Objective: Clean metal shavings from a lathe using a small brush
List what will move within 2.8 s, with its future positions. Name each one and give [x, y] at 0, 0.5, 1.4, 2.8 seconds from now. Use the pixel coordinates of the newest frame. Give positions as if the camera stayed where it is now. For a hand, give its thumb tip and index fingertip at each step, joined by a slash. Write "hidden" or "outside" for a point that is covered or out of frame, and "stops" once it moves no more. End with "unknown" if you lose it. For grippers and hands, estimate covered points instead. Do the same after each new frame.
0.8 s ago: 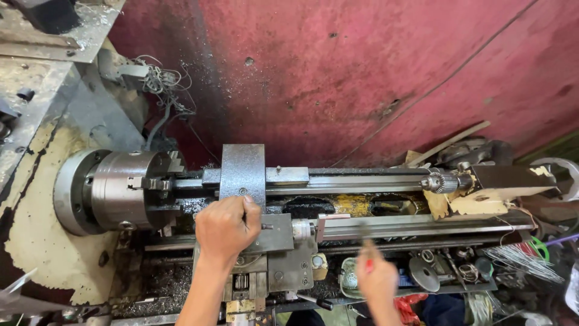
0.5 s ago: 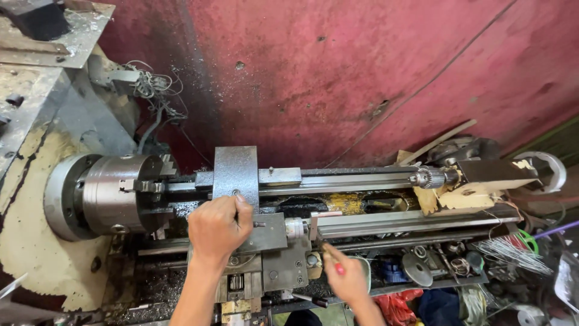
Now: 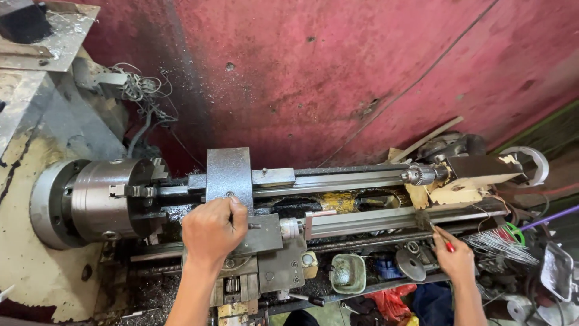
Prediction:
small brush with red-tipped handle: [434, 231] [316, 263] [392, 241] [319, 265]
right hand: [435, 237]/[435, 230] [313, 266]/[313, 249] [388, 246]/[391, 239] [319, 268]/[317, 249]

